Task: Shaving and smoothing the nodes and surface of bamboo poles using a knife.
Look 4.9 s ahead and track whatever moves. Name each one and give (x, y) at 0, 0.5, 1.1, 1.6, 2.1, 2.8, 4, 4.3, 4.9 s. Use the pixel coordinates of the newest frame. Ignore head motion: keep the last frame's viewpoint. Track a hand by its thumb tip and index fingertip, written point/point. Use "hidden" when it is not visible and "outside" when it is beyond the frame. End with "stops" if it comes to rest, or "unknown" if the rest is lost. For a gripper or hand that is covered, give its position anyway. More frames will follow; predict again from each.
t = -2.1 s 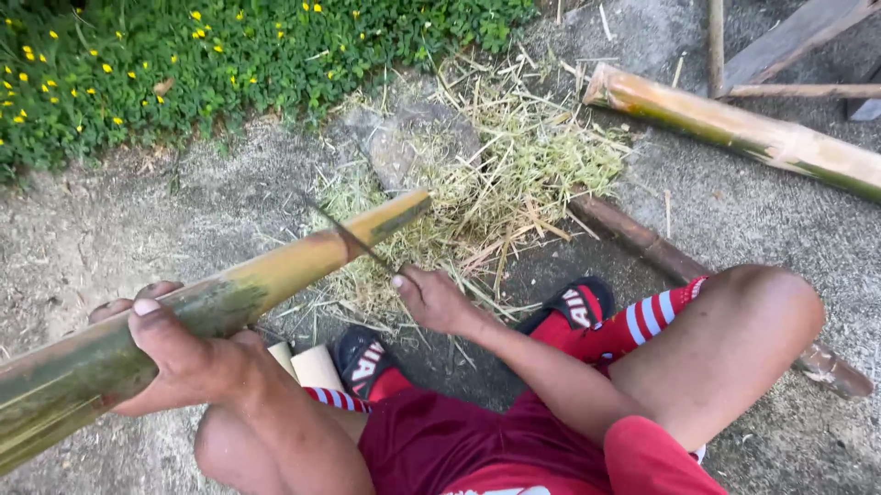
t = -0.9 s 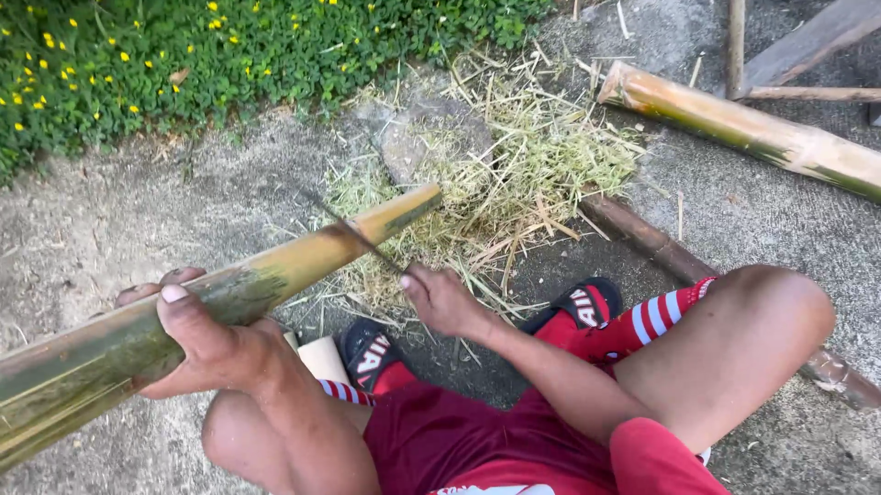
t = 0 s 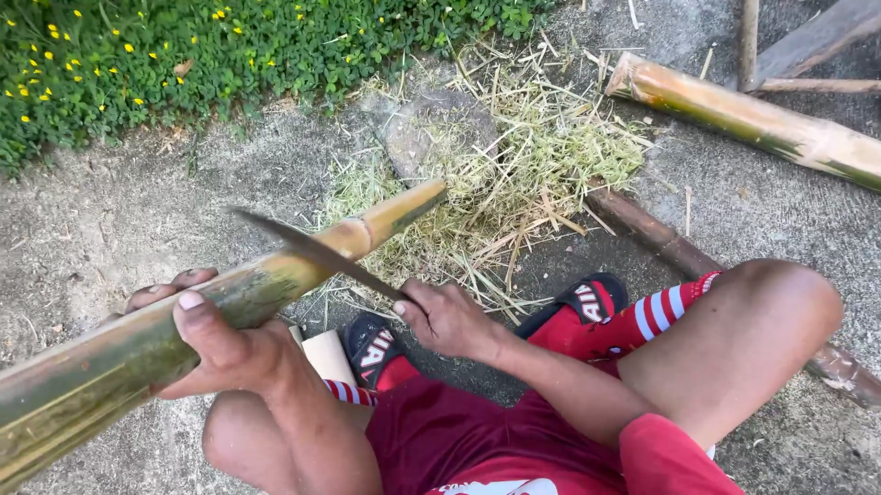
long knife with wooden handle: (355, 271) (363, 270) (388, 246) (430, 207) (433, 235) (417, 245) (414, 250) (412, 252) (359, 259)
left hand: (184, 297)/(104, 320) (195, 297)/(107, 316) (202, 299)/(108, 318) (195, 294)/(106, 308) (144, 347)/(94, 319) (162, 375)/(118, 307) (174, 317)/(122, 312) (173, 318)/(144, 303) (201, 326)/(157, 308)
right hand: (398, 304)/(411, 304) (407, 302)/(412, 301) (416, 276)/(426, 292) (446, 245)/(452, 243) (442, 254)/(439, 270) (426, 267)/(423, 285) (421, 274)/(420, 291) (420, 278)/(416, 294) (405, 304)/(398, 264)

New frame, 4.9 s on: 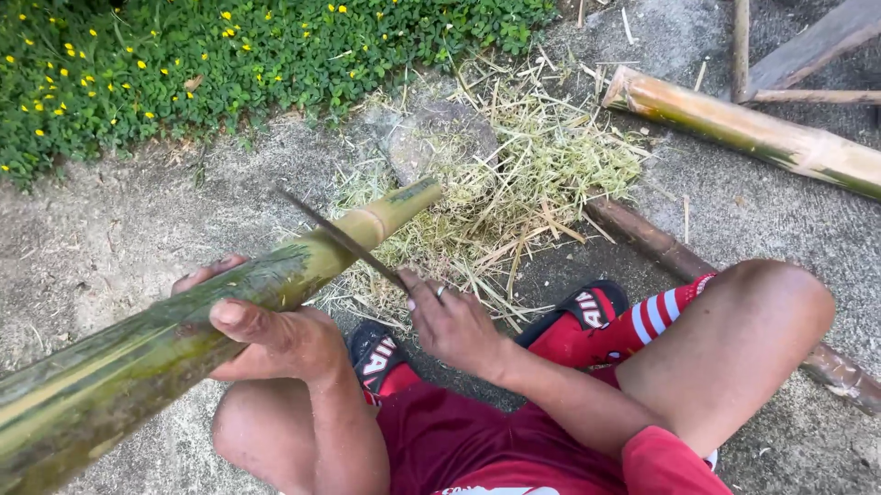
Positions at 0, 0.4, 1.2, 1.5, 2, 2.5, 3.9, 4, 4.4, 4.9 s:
long green bamboo pole: (282, 278) (289, 283) (283, 283) (279, 275) (272, 282) (263, 277) (258, 281) (254, 283) (257, 275) (255, 282)
long knife with wooden handle: (369, 258) (364, 268) (412, 232) (387, 248) (417, 224) (443, 209) (438, 214) (405, 235) (451, 207) (405, 239)
left hand: (221, 313)/(177, 297) (236, 314)/(196, 296) (234, 299)/(170, 303) (224, 286)/(173, 285) (220, 284)/(154, 304) (208, 279)/(120, 306) (198, 285)/(112, 307) (193, 289)/(115, 303) (200, 280)/(115, 301) (195, 273)/(128, 296)
right hand: (413, 303)/(407, 264) (413, 307)/(402, 272) (439, 268)/(437, 255) (427, 280)/(425, 268) (449, 256)/(439, 250) (464, 247)/(449, 234) (463, 247)/(456, 238) (441, 258)/(436, 274) (466, 246)/(463, 250) (434, 261)/(432, 271)

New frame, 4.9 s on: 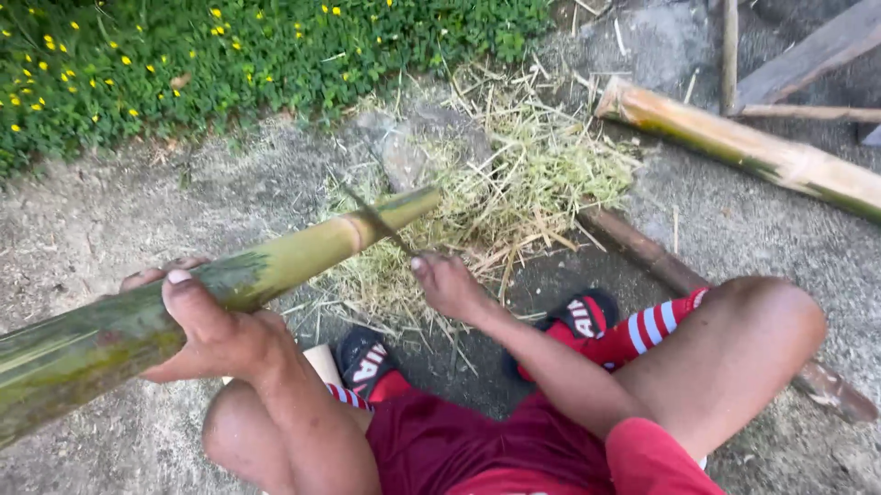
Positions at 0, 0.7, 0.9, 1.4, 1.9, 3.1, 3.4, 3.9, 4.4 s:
long knife with wooden handle: (392, 234) (389, 235) (444, 209) (437, 213) (410, 220) (417, 226) (419, 228) (442, 208) (448, 208)
left hand: (171, 274)/(99, 300) (149, 287)/(109, 303) (160, 288)/(109, 309) (161, 282)/(81, 309) (155, 286)/(112, 304) (161, 285)/(96, 306) (171, 287)/(110, 305) (170, 285)/(115, 297) (167, 280)/(116, 298)
right hand: (422, 256)/(420, 266) (419, 259)/(419, 267) (460, 233)/(461, 251) (453, 243)/(449, 256) (435, 252)/(434, 261) (433, 252)/(437, 271) (445, 257)/(443, 255) (460, 246)/(462, 269) (469, 239)/(469, 259)

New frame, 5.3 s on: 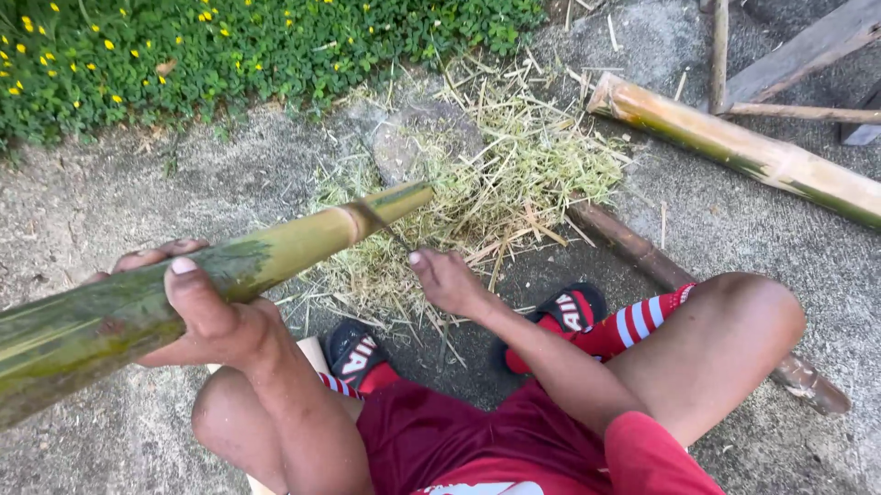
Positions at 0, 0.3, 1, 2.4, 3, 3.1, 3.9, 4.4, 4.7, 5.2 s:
long green bamboo pole: (240, 268) (238, 266) (241, 275) (238, 268) (240, 271) (243, 282) (251, 256) (361, 84) (401, 89) (397, 101)
long knife with wooden handle: (388, 230) (434, 204) (424, 214) (437, 206) (441, 208) (445, 213) (423, 197) (430, 149) (451, 146) (448, 166)
left hand: (182, 276)/(82, 279) (173, 277)/(79, 280) (177, 271)/(79, 279) (179, 277)/(85, 284) (176, 280)/(84, 281) (183, 280)/(85, 285) (225, 242)/(132, 246) (513, 330)/(508, 328) (589, 411)/(586, 402) (580, 345)/(579, 337)
right hand: (419, 257)/(423, 281) (450, 233)/(452, 253) (442, 243)/(439, 253) (448, 246)/(446, 261) (461, 237)/(456, 243) (460, 237)/(461, 252) (401, 244)/(425, 198) (387, 195)/(409, 125) (400, 183)/(416, 122) (401, 200)/(419, 140)

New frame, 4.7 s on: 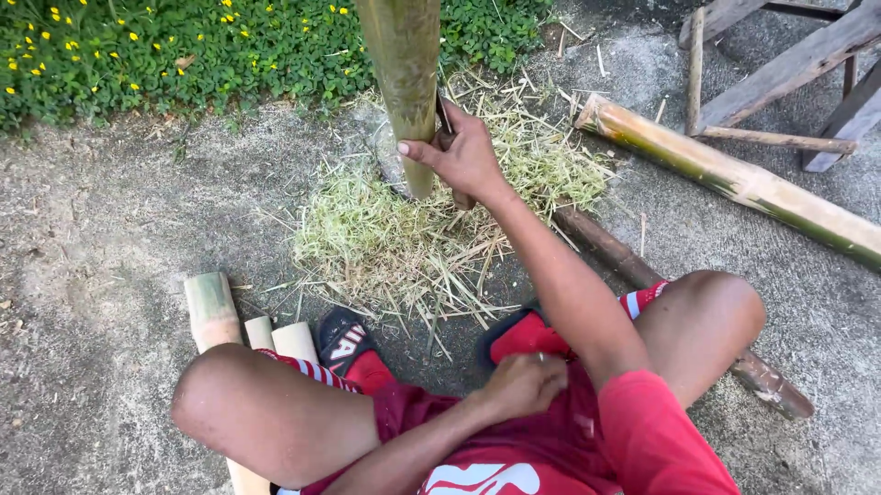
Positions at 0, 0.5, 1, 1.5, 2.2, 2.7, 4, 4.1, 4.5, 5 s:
long green bamboo pole: (405, 69) (400, 80) (396, 74) (253, 92) (271, 192) (264, 200) (266, 197) (269, 202) stops
long knife with wooden handle: (446, 124) (442, 142) (445, 154) (408, 134) (381, 206) (403, 207) (376, 209) (389, 210) (400, 202) (430, 206)
left hand: (564, 385)/(561, 378) (557, 331)/(557, 326) (587, 363)/(598, 361) (363, 226)/(222, 208) (212, 178)/(135, 178) (201, 182)/(120, 188) (200, 192)/(114, 192) (204, 188)/(115, 190) (200, 191)/(116, 199) (202, 191)/(120, 199)
right hand: (399, 151)/(416, 102) (398, 168)/(418, 120) (402, 175)/(427, 114) (377, 199)/(396, 145) (402, 244)/(404, 221) (424, 232)/(425, 231) (416, 240)/(415, 241) (425, 236)/(421, 237) (423, 238)/(424, 235) (447, 227)/(445, 227)

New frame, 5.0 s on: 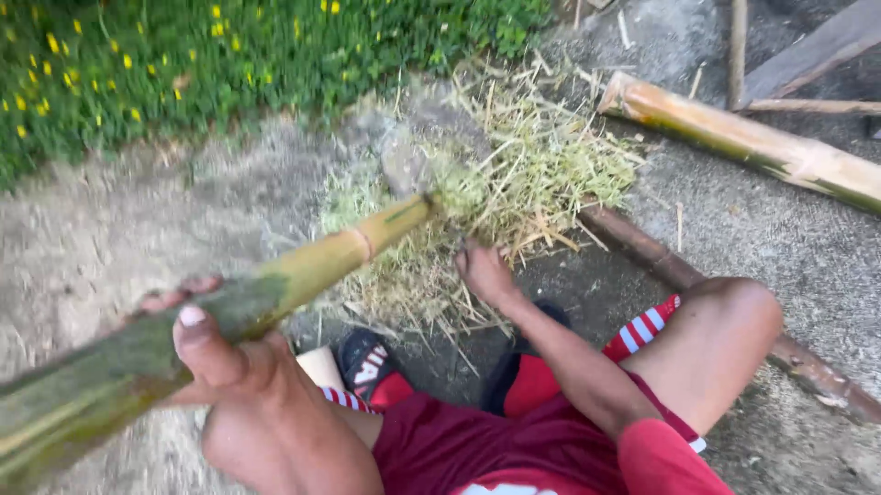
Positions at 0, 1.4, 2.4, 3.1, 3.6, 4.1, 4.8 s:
long green bamboo pole: (256, 301) (255, 298) (256, 290) (256, 293) (261, 287) (272, 292) (271, 295)
long knife with wooden handle: (445, 220) (425, 231) (445, 213) (454, 216) (460, 214) (414, 232) (446, 213)
left hand: (179, 310)/(92, 326) (180, 304)/(85, 319) (186, 312)/(92, 324) (185, 305)/(95, 319) (194, 309)/(109, 319) (210, 312)/(127, 319) (210, 317)/(131, 321)
right hand: (464, 243)/(462, 241) (453, 269)/(447, 261) (472, 253)/(466, 252) (478, 246)/(477, 241) (477, 253)/(477, 257) (448, 275)/(446, 273) (472, 255)/(466, 251)

